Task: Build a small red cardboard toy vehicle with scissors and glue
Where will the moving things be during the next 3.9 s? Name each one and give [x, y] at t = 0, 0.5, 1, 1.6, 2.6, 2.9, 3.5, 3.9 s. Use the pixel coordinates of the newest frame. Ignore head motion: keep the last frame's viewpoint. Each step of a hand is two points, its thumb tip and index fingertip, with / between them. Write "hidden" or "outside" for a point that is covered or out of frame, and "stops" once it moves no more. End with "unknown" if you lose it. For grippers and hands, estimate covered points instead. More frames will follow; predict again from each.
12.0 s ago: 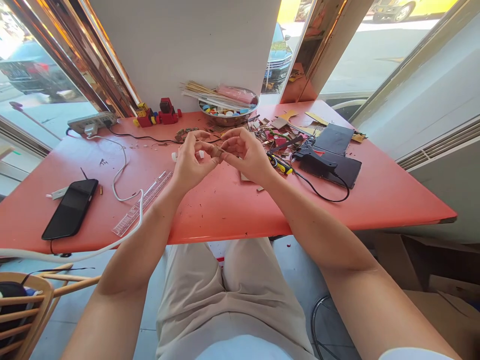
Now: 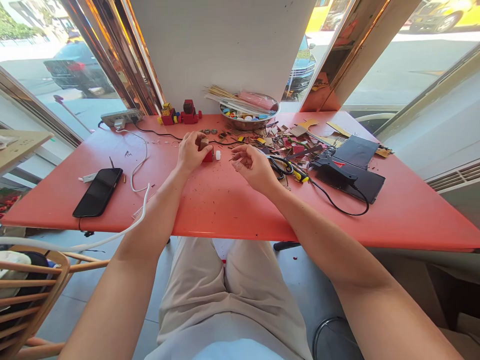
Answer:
black-handled scissors: [279, 166] [279, 166] [279, 166] [279, 166] [279, 166] [279, 166] [279, 166] [267, 163]
left hand: [208, 149]/[204, 138] [203, 149]/[203, 141] [204, 150]/[203, 142] [204, 151]/[203, 138] [193, 134]/[189, 135] [204, 153]/[197, 136] [203, 155]/[198, 139] [206, 158]/[203, 140]
right hand: [227, 163]/[227, 154] [228, 162]/[228, 153] [229, 162]/[228, 154] [228, 163]/[228, 155] [339, 124]/[337, 125] [320, 138]/[322, 135] [281, 164]/[277, 163] [276, 176]/[269, 166]

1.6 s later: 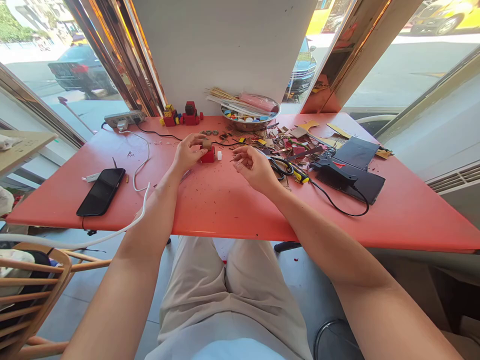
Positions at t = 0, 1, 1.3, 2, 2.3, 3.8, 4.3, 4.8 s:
black-handled scissors: [281, 167] [281, 167] [281, 167] [281, 167] [268, 164] [298, 160] stops
black hot glue gun: [334, 174] [334, 174] [334, 174] [334, 174] [334, 174] [334, 174] [328, 171] [316, 146]
left hand: [206, 152]/[205, 139] [195, 135]/[191, 136] [206, 154]/[199, 137] [204, 156]/[199, 140] [207, 159]/[205, 141] [206, 165]/[205, 147] stops
right hand: [230, 163]/[230, 156] [339, 125]/[337, 127] [321, 139]/[322, 137] [282, 165]/[278, 164] [277, 177]/[270, 167] [340, 158]/[344, 152] [328, 181]/[324, 170] unknown

